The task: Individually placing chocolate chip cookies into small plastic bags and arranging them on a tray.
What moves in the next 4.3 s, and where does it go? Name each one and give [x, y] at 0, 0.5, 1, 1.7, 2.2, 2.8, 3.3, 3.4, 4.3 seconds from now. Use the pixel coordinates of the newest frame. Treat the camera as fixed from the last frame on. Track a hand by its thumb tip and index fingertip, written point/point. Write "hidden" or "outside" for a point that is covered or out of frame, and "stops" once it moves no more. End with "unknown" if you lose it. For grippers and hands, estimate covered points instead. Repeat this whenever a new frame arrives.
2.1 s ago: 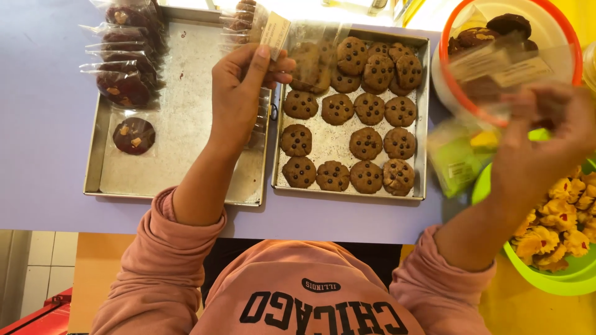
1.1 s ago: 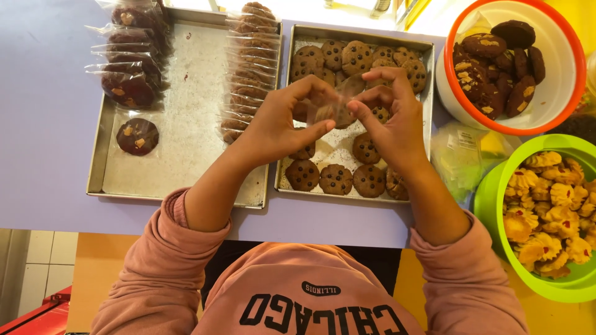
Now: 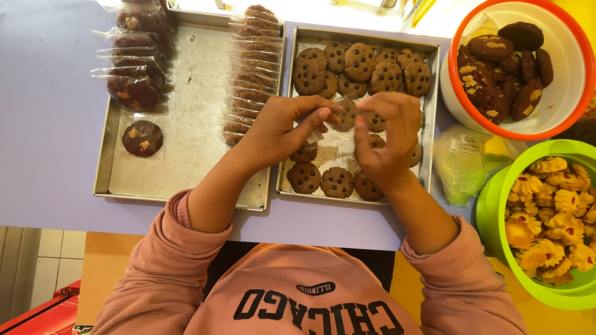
small clear plastic bag with label: [337, 126] [335, 127] [338, 121] [358, 101] [352, 104] [346, 105] [344, 109] [345, 109] [335, 106]
left hand: [328, 111]/[342, 114] [332, 122]/[334, 117] [340, 125]/[332, 118] [328, 112]/[318, 101] [333, 126]/[345, 95] [329, 138]/[350, 91] [327, 137]/[353, 90] [327, 134]/[355, 93] [342, 130]/[350, 100]
right hand: [361, 113]/[358, 103] [340, 121]/[342, 113] [342, 124]/[339, 132] [360, 112]/[359, 109] [351, 118]/[350, 110] [353, 120]/[351, 112] [353, 120]/[352, 115] [354, 118]/[354, 113] [352, 125]/[352, 117]

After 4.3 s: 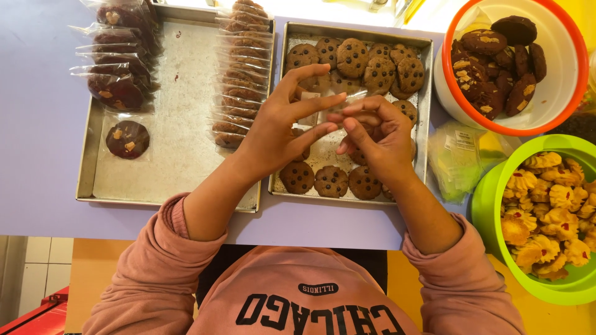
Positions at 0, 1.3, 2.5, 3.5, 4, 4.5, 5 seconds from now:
small clear plastic bag with label: [328, 102] [314, 78] [317, 78] [325, 98] [329, 104] [321, 99] [322, 97]
chocolate chip cookie: hidden [294, 147] [401, 87] [355, 102] [338, 110] [318, 105] [306, 103]
left hand: [335, 127]/[343, 95] [305, 87]/[312, 74] [311, 93]/[319, 75] [328, 113]/[334, 75] [334, 125]/[334, 66] [327, 118]/[295, 43] [329, 119]/[297, 43]
right hand: [346, 122]/[345, 114] [295, 157]/[292, 128] [401, 95]/[414, 89] [359, 102]/[373, 90] [347, 109]/[366, 105] [355, 115]/[343, 94] [339, 117]/[367, 92]

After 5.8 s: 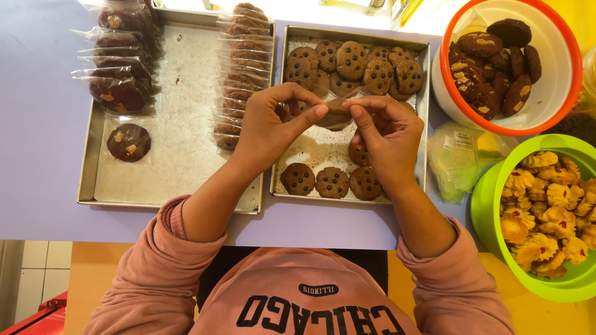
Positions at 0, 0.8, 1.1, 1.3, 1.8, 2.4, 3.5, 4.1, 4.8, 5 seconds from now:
small clear plastic bag with label: [335, 112] [330, 84] [328, 99] [338, 102] [334, 109] [338, 110] [340, 105] [344, 106] stops
chocolate chip cookie: [335, 114] [330, 79] [328, 99] [340, 103] [334, 112] [338, 111] [340, 108] [344, 108] stops
left hand: [328, 109]/[323, 103] [327, 106]/[316, 109] [337, 123]/[332, 122] [335, 124]/[328, 93] [326, 108]/[321, 106] [335, 112]/[324, 113] [320, 110]/[310, 122] [321, 104]/[308, 124] [324, 106]/[307, 131] [322, 108]/[309, 132]
right hand: [352, 104]/[351, 102] [309, 140]/[335, 104] [331, 126]/[343, 105] [344, 113]/[352, 99] [351, 109]/[347, 105] [362, 108]/[352, 109] [368, 118]/[361, 134] [371, 120]/[363, 139] stops

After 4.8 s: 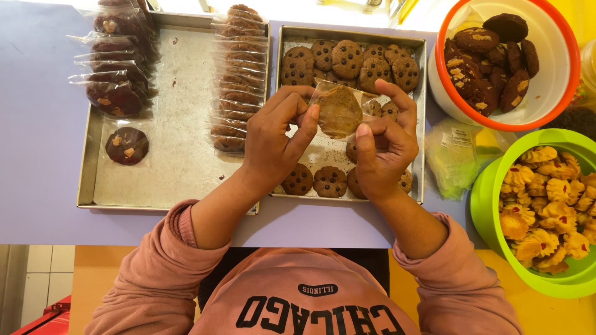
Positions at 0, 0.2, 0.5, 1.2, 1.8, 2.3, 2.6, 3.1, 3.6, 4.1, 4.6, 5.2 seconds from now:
small clear plastic bag with label: [340, 108] [340, 108] [341, 109] [330, 114] [335, 113] [333, 109] [333, 112] [331, 118] [267, 81] [224, 160] [230, 154] [230, 154]
chocolate chip cookie: [339, 111] [339, 111] [339, 111] [329, 116] [335, 114] [330, 111] [333, 113] [334, 114] [269, 79] [222, 157] [229, 153] [229, 153]
left hand: [317, 105]/[301, 131] [315, 107]/[304, 132] [315, 108]/[305, 131] [333, 123]/[313, 69] [328, 112]/[329, 94] [310, 95]/[325, 93] [311, 94]/[327, 94] [310, 102]/[318, 72] [262, 96]/[239, 50] [218, 168]/[211, 150] [223, 148]/[198, 136] [339, 102]/[339, 102]
right hand: [365, 123]/[355, 139] [364, 122]/[357, 141] [363, 122]/[358, 141] [349, 126]/[350, 142] [339, 119]/[351, 109] [352, 112]/[356, 106] [352, 123]/[359, 114] [337, 130]/[341, 130] [362, 107]/[364, 97] [346, 112]/[362, 91] [364, 102]/[371, 103] [469, 145]/[452, 129]

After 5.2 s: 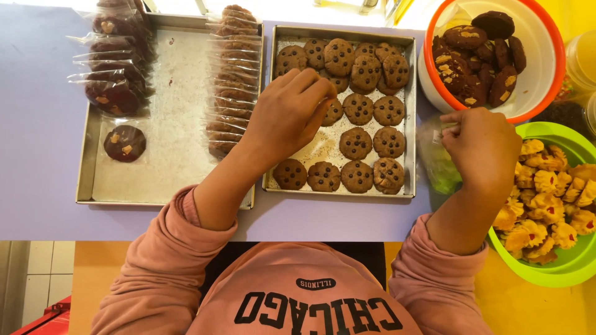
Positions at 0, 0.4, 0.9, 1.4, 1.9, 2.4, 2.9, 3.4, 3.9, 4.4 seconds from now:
bunch of clear labelled plastic bags: [436, 144] [436, 144] [436, 144] [429, 143] [423, 141] [473, 112] [328, 141] [348, 144] [444, 76] [433, 158]
small clear plastic bag with label: hidden hidden hidden hidden hidden hidden hidden [316, 146] [319, 125] [336, 115]
left hand: [329, 97]/[328, 96] [327, 103]/[328, 105] [333, 108]/[327, 109] [333, 111]/[329, 110] [335, 114]/[329, 114] [345, 139]/[343, 131] [331, 133]/[356, 110] [328, 119]/[346, 110] [328, 103]/[334, 95] [334, 101]/[344, 81]
right hand: [459, 139]/[442, 124] [437, 143]/[442, 132] [430, 151]/[439, 119] [434, 159]/[431, 122] [449, 149]/[434, 129] [488, 124]/[494, 117] [381, 163]/[370, 166] [350, 117]/[352, 123] [467, 63]/[464, 70] [399, 97]/[388, 88]

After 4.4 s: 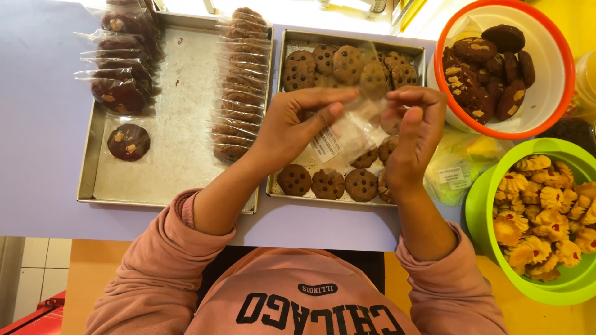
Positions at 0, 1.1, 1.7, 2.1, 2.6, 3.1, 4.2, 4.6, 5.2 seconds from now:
small clear plastic bag with label: [345, 126] [306, 76] [300, 74] [305, 79] [305, 78] [307, 79] [329, 109] stops
chocolate chip cookie: [364, 155] [364, 155] [355, 149] [352, 149] [345, 153] [341, 158] [361, 105] [355, 107] [349, 113]
left hand: [343, 111]/[354, 92] [307, 73]/[277, 33] [305, 76]/[302, 80] [318, 85]/[310, 84] [320, 83]/[311, 84] [321, 86]/[313, 86] [339, 122]/[341, 92] [345, 125]/[346, 87] [345, 123]/[346, 88]
right hand: [410, 111]/[398, 101] [426, 119]/[455, 102] [344, 164]/[372, 138] [347, 168]/[361, 128] [337, 161]/[337, 156] [348, 159]/[340, 148] [370, 105]/[382, 100] [365, 107]/[374, 99] [358, 114]/[369, 106]

